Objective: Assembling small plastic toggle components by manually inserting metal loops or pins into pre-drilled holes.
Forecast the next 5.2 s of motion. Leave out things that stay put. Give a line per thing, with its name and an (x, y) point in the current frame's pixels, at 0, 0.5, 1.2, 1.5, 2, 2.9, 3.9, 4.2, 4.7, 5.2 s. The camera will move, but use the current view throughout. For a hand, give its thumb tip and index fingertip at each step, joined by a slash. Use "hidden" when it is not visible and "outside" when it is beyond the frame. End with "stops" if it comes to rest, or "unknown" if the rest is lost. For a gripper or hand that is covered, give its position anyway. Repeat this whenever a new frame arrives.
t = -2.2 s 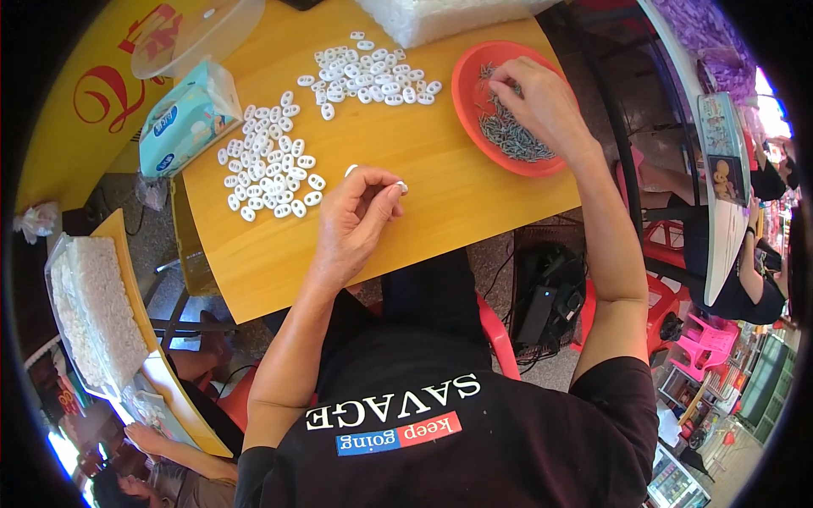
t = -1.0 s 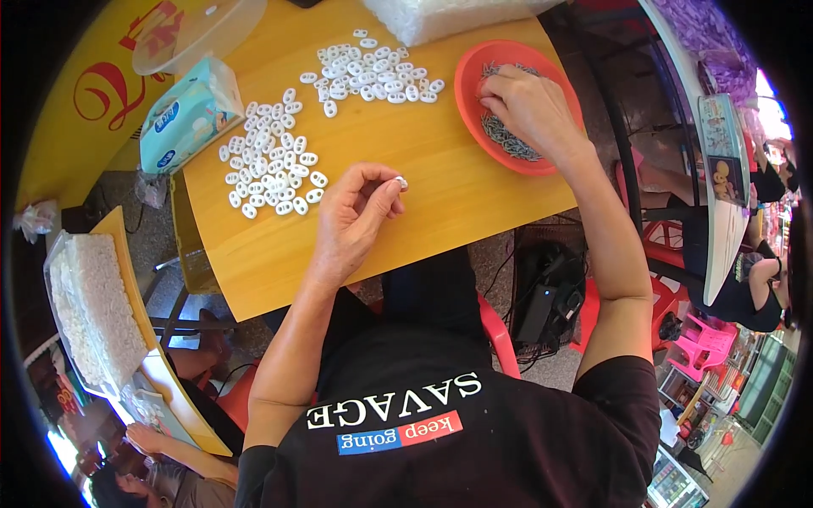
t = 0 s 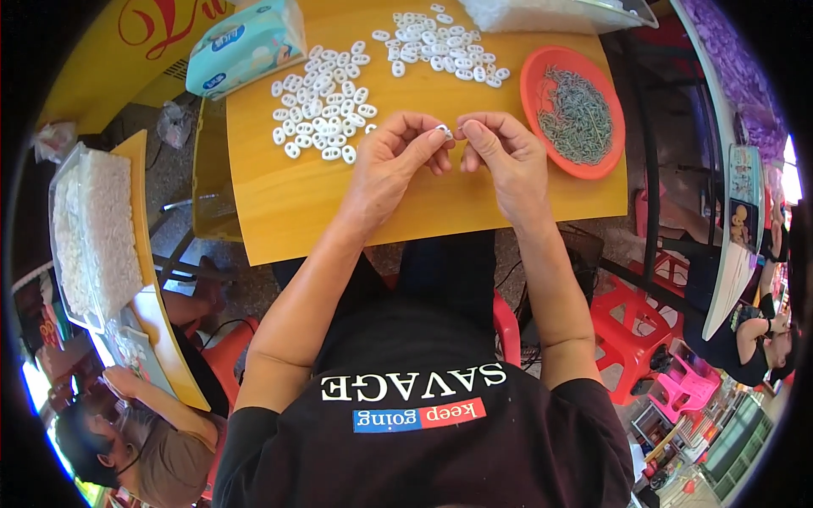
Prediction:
small white plastic toggle plunger: (443, 131) (443, 129) (438, 124) (441, 126) (442, 135) (421, 153) (419, 154) (418, 153) (414, 132) (435, 134)
small metal spring pin: (456, 135) (450, 132) (445, 129) (449, 129) (442, 137) (430, 152) (428, 153) (427, 153) (425, 137) (444, 139)
white oval two-hole toggle shell: (398, 69) (398, 69) (398, 69) (398, 69) (398, 69) (398, 69) (377, 83) (379, 77) (444, 109) (451, 126)
left hand: (438, 133)/(443, 129) (439, 129)/(443, 133) (433, 126)/(437, 131) (438, 129)/(441, 132) (439, 137)/(440, 142) (416, 158)/(419, 157) (413, 158)/(415, 159) (412, 156)/(414, 159) (413, 145)/(416, 145) (434, 139)/(434, 132)
right hand: (470, 127)/(460, 120) (458, 125)/(451, 125) (454, 123)/(451, 125) (462, 127)/(466, 118) (457, 139)/(464, 138) (426, 67)/(405, 62) (387, 88)/(387, 73) (387, 82)/(382, 68) (457, 111)/(444, 101) (459, 126)/(449, 117)

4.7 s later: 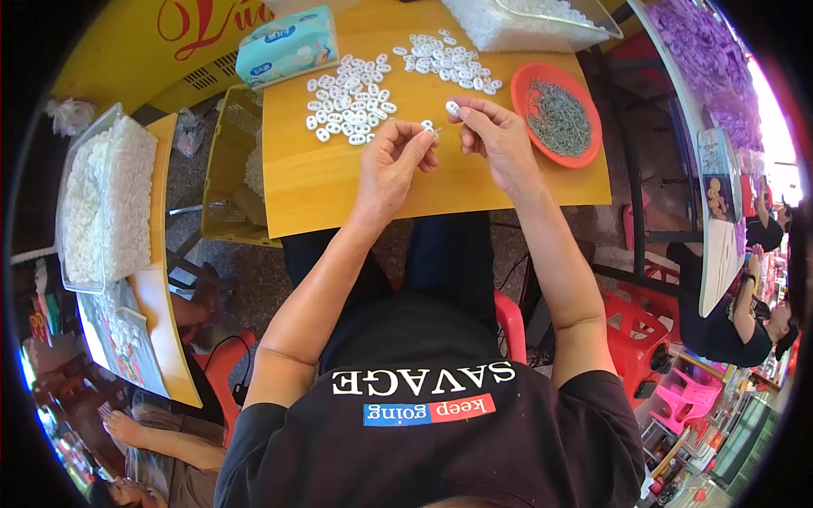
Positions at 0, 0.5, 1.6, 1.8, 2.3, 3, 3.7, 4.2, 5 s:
small white plastic toggle plunger: (428, 126) (446, 126) (450, 124) (450, 122) (449, 123) hidden hidden hidden hidden
white oval two-hole toggle shell: (452, 108) (460, 120) (458, 121) (457, 117) (457, 119) (394, 158) hidden hidden hidden
white oval two-hole toggle shell: hidden hidden hidden hidden hidden hidden (423, 128) (435, 105) (437, 104)
left hand: (427, 135)/(429, 137) (445, 129)/(445, 125) (450, 127)/(448, 132) (447, 125)/(448, 131) (443, 127)/(444, 129) (391, 162)/(416, 154) (244, 113)/(218, 100) (434, 137)/(439, 119) (425, 135)/(433, 122)
right hand: (462, 111)/(450, 105) (464, 121)/(455, 117) (466, 125)/(461, 115) (461, 125)/(458, 115) (467, 124)/(459, 113) (409, 163)/(416, 113) (429, 132)/(430, 125) (442, 113)/(443, 105) (418, 68)/(421, 63)

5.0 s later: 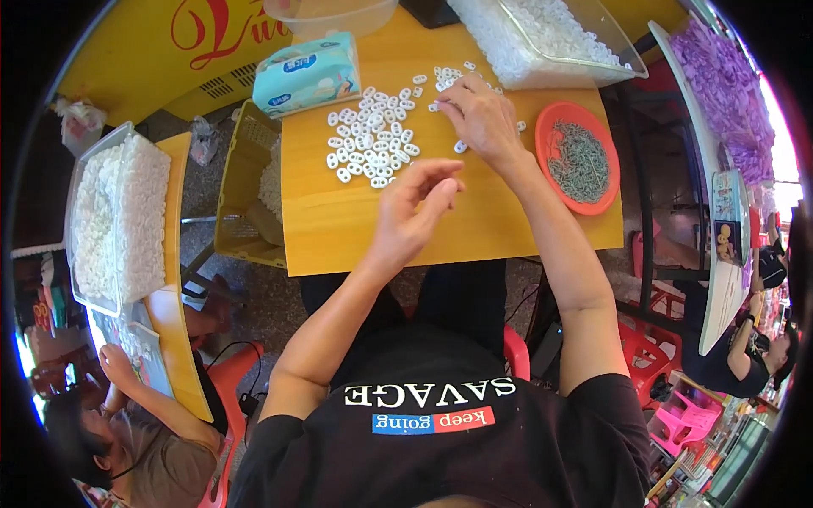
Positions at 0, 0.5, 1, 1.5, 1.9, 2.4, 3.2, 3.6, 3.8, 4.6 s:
small white plastic toggle plunger: hidden (465, 112) (484, 136) (492, 151) (475, 163) (466, 184) (471, 171) (478, 181) stops
right hand: (443, 104)/(446, 98) (475, 114)/(470, 107) (492, 140)/(486, 133) (498, 155)/(496, 145) (486, 169)/(481, 162) (556, 205)/(548, 201) (691, 362)/(683, 373) (497, 192)/(496, 182) (489, 189)/(490, 182) (552, 142)/(555, 140)

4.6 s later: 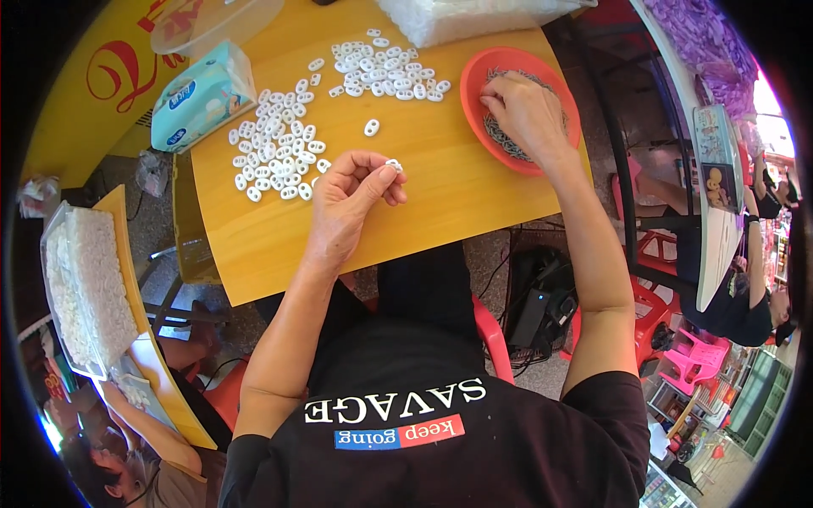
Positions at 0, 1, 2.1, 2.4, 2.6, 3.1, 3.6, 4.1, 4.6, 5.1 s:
white oval two-hole toggle shell: (371, 127) (371, 127) (371, 127) (371, 127) (371, 127) (371, 127) (371, 127) (371, 127) (389, 117) (390, 134)
small white plastic toggle plunger: (394, 165) (387, 151) (385, 150) (384, 149) (385, 150) (388, 151) (389, 154) (378, 147) (371, 144) (373, 141)
small metal spring pin: hidden (399, 149) (391, 151) (393, 148) (392, 151) (391, 149) (390, 148) (390, 146) (386, 144) (382, 143)
left hand: (387, 168)/(389, 166) (380, 154)/(387, 154) (385, 154)/(389, 156) (380, 153)/(385, 153) (382, 155)/(387, 154) (386, 155)/(388, 154) (389, 160)/(390, 159) (374, 152)/(377, 152) (364, 148)/(368, 148) (367, 146)/(369, 145)
right hand: (490, 96)/(494, 93) (411, 140)/(401, 139) (395, 144)/(402, 147) (407, 141)/(409, 138) (403, 148)/(406, 137) (399, 150)/(406, 149) (399, 154)/(406, 151) (401, 139)/(397, 138) (395, 119)/(389, 106) (399, 134)/(391, 118)

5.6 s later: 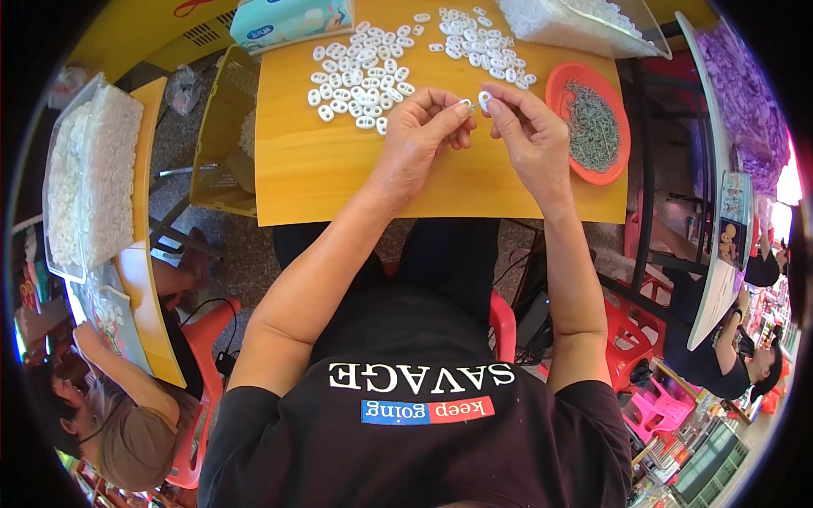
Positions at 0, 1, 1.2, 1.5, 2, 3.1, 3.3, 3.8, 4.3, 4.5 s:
white oval two-hole toggle shell: (485, 102) (477, 105) (471, 106) (479, 106) (445, 157) (408, 150) (415, 151) (436, 148) (455, 140) (455, 142)
small white plastic toggle plunger: (466, 104) (466, 105) (465, 107) (471, 107) hidden hidden (408, 140) (421, 144) (433, 148) (433, 148)
small metal spring pin: (473, 108) hidden hidden hidden hidden hidden hidden hidden (441, 154) (439, 153)
left hand: (464, 106)/(464, 108) (464, 108)/(464, 112) (464, 109)/(464, 114) (470, 114)/(469, 110) (438, 159)/(466, 145) (391, 152)/(431, 132) (390, 152)/(405, 137) (425, 154)/(422, 158) (429, 152)/(432, 161) (429, 150)/(429, 161)
right hand: (492, 106)/(488, 90) (485, 112)/(481, 94) (480, 112)/(476, 95) (492, 111)/(485, 93) (464, 162)/(477, 93) (424, 156)/(406, 161) (434, 153)/(415, 156) (448, 154)/(441, 145) (468, 142)/(452, 129) (467, 144)/(450, 123)

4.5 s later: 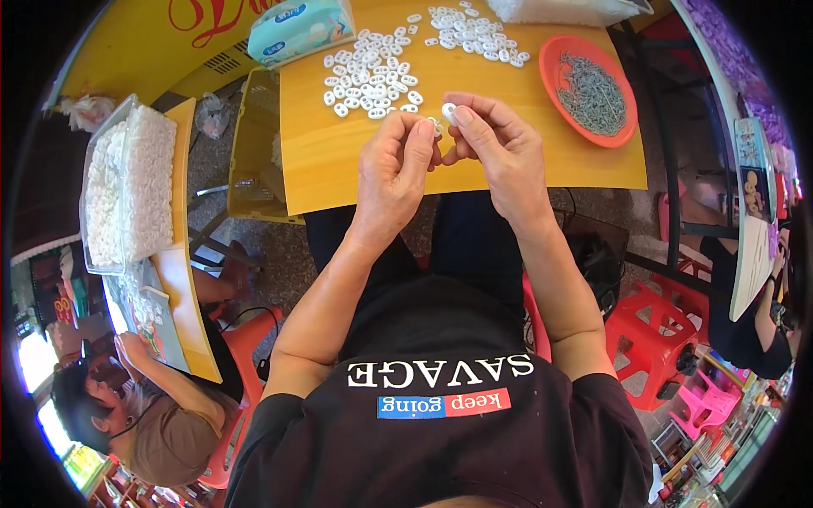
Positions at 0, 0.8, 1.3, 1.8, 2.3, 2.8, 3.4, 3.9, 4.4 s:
white oval two-hole toggle shell: (450, 113) (446, 114) (434, 114) (437, 112) (412, 134) (416, 122) (435, 118) (440, 114) (460, 112)
small metal spring pin: (440, 127) hidden hidden hidden hidden hidden hidden hidden (432, 111)
left hand: (428, 124)/(433, 137) (430, 124)/(434, 136) (426, 121)/(432, 133) (419, 116)/(433, 115) (407, 139)/(442, 130) (401, 121)/(441, 119) (422, 121)/(422, 124) (428, 119)/(429, 126) (414, 113)/(426, 120)
right hand: (461, 114)/(446, 101) (456, 118)/(445, 105) (441, 123)/(437, 108) (454, 113)/(445, 88) (432, 138)/(448, 85) (432, 127)/(449, 87) (442, 124)/(440, 107) (446, 121)/(443, 104) (470, 107)/(458, 94)

